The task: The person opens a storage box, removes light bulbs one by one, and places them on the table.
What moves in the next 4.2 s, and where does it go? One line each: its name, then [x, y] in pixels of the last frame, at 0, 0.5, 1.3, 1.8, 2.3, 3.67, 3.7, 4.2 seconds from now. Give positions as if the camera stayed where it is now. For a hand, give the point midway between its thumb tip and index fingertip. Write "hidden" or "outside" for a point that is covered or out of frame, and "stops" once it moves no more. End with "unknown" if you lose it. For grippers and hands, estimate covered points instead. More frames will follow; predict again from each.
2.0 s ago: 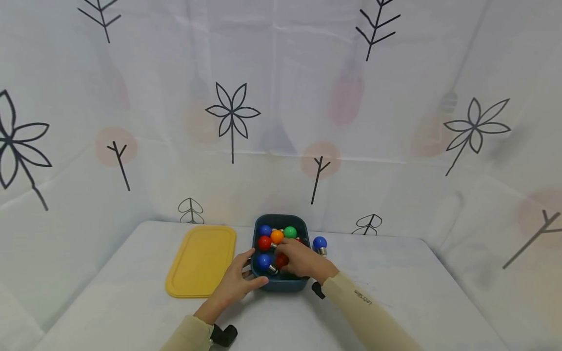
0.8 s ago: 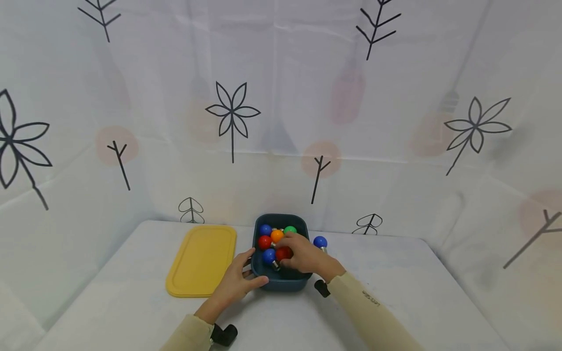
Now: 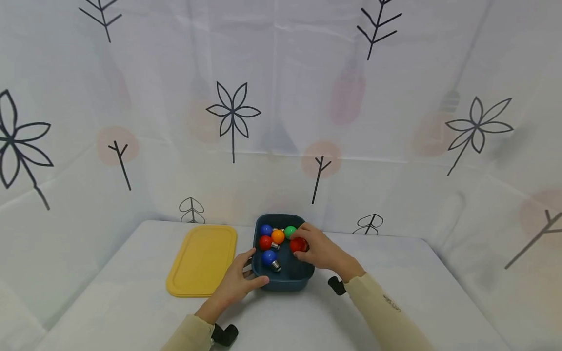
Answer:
red light bulb: [299, 244] [316, 240] [335, 242] [336, 246] stops
right hand: [299, 249] [319, 243] [338, 245] [339, 249] [340, 250] [340, 250] [340, 250] [332, 241]

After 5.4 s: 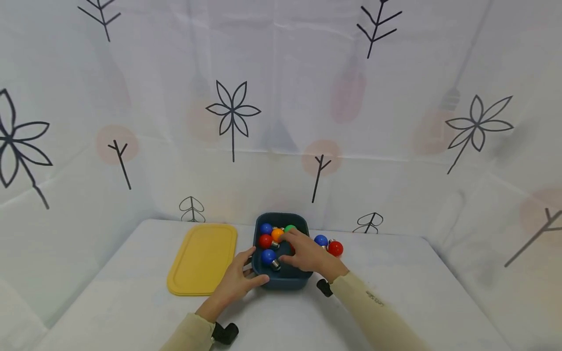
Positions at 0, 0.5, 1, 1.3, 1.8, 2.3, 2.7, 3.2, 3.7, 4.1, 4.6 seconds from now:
blue light bulb: [269, 257] [269, 257] [269, 257] [271, 256] [274, 254] [274, 250] [281, 244] [303, 234] [334, 230] [346, 232] [349, 236]
right hand: [286, 250] [278, 253] [274, 257] [276, 257] [277, 257] [279, 253] [287, 245] [309, 236] [340, 232] [353, 234] [354, 239]

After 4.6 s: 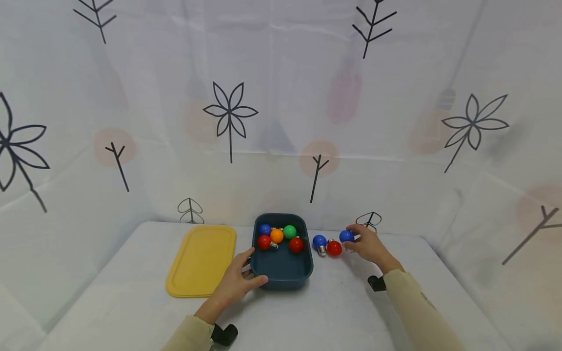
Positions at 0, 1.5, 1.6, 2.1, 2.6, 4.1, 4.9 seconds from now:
right hand: [353, 238] [353, 246] [353, 246] [355, 244] [350, 238] [303, 242] [297, 248]

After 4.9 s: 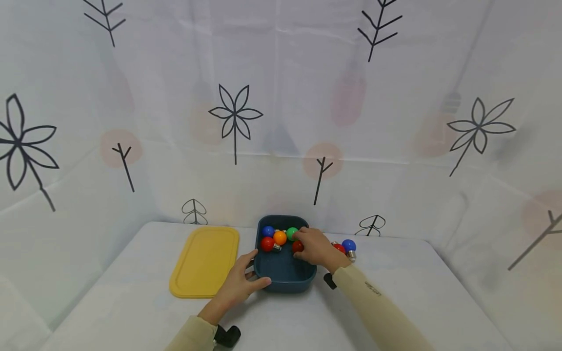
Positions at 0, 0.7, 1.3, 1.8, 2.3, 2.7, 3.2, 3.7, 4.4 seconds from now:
red light bulb: [298, 247] [289, 252] [287, 254] [287, 249] [297, 242] [312, 237] [337, 236] [355, 241] [365, 248]
right hand: [300, 250] [291, 258] [290, 259] [289, 252] [300, 244] [316, 238] [339, 239] [358, 243] [369, 250]

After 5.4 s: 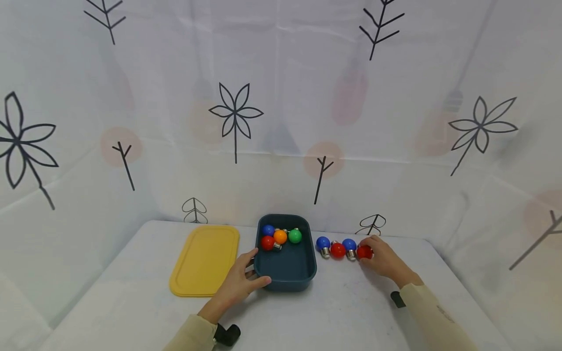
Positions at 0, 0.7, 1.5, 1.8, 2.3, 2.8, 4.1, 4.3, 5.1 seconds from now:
right hand: [369, 255] [367, 253] [345, 244] [331, 239] [304, 232] [284, 234] [271, 244] stops

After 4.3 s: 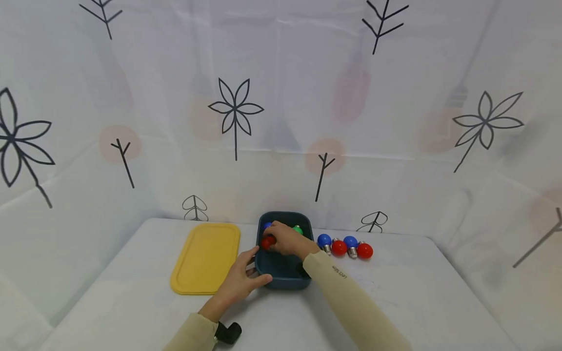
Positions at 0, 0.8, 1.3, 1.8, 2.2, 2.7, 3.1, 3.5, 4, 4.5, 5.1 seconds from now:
red light bulb: [269, 242] [269, 242] [269, 241] [274, 228] [285, 222] [308, 225] [322, 234] [330, 246] [332, 255] [333, 260] [333, 260]
right hand: [273, 244] [274, 245] [275, 244] [281, 230] [292, 224] [315, 227] [329, 235] [338, 247] [340, 257] [339, 261] [339, 262]

